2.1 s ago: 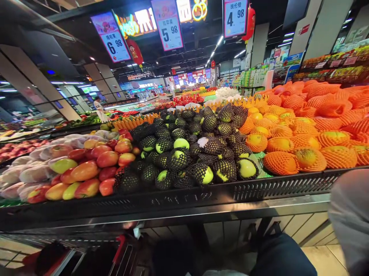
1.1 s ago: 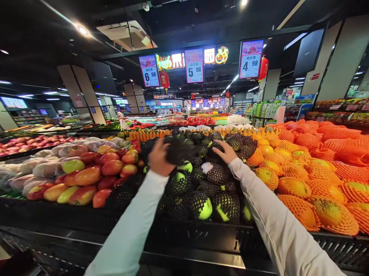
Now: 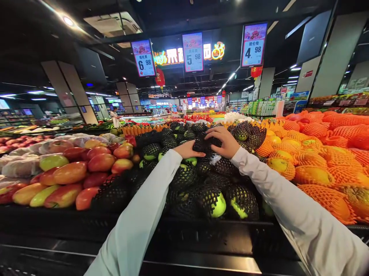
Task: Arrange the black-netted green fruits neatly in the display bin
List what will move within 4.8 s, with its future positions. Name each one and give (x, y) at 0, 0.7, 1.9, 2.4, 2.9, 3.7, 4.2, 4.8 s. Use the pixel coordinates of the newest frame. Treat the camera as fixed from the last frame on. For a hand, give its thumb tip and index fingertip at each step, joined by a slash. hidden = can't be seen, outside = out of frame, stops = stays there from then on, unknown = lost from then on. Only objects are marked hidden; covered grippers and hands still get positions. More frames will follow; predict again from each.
green apple: (191, 160) (191, 160) (191, 157) (200, 140) (210, 143) (208, 150) (208, 150) (219, 144)
black foam fruit net: (203, 143) hidden (218, 145) (212, 145) (218, 140) (215, 148) (216, 148) (217, 139)
left hand: (208, 156)/(206, 148) (201, 149)/(199, 142) (198, 167)/(186, 156) (208, 135)/(199, 138) (213, 146)/(207, 140) (212, 152)/(210, 143) (214, 158)/(211, 149) (206, 145)/(204, 138)

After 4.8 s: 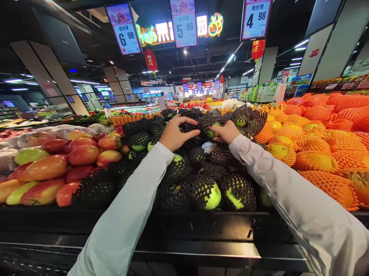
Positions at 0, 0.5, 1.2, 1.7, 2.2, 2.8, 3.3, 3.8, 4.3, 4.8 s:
green apple: (213, 130) (206, 135) (197, 125) (199, 128) (205, 130) (222, 129) (221, 132) (222, 136) (222, 136) hidden
black foam fruit net: (212, 125) (205, 132) (198, 124) (200, 127) (206, 128) (220, 126) (218, 128) (218, 133) (218, 133) hidden
black foam fruit net: (194, 133) (194, 133) (194, 133) (194, 133) (194, 133) (194, 133) (195, 133) (198, 131) (198, 124) (210, 125)
left hand: (199, 132)/(197, 125) (206, 152)/(204, 122) (204, 139)/(192, 118) (203, 144)/(196, 121) (204, 146)/(197, 122) (188, 127)/(183, 117) (194, 130)/(200, 122) (187, 132)/(199, 119) (186, 124)/(184, 117) (195, 126)/(193, 125)
right hand: (203, 128)/(208, 126) (198, 130)/(207, 131) (202, 124)/(200, 107) (198, 134)/(207, 121) (201, 133)/(210, 121) (216, 138)/(225, 124) (211, 123)/(219, 117) (207, 125)/(215, 124) (210, 120)/(218, 117) (231, 102)/(208, 114)

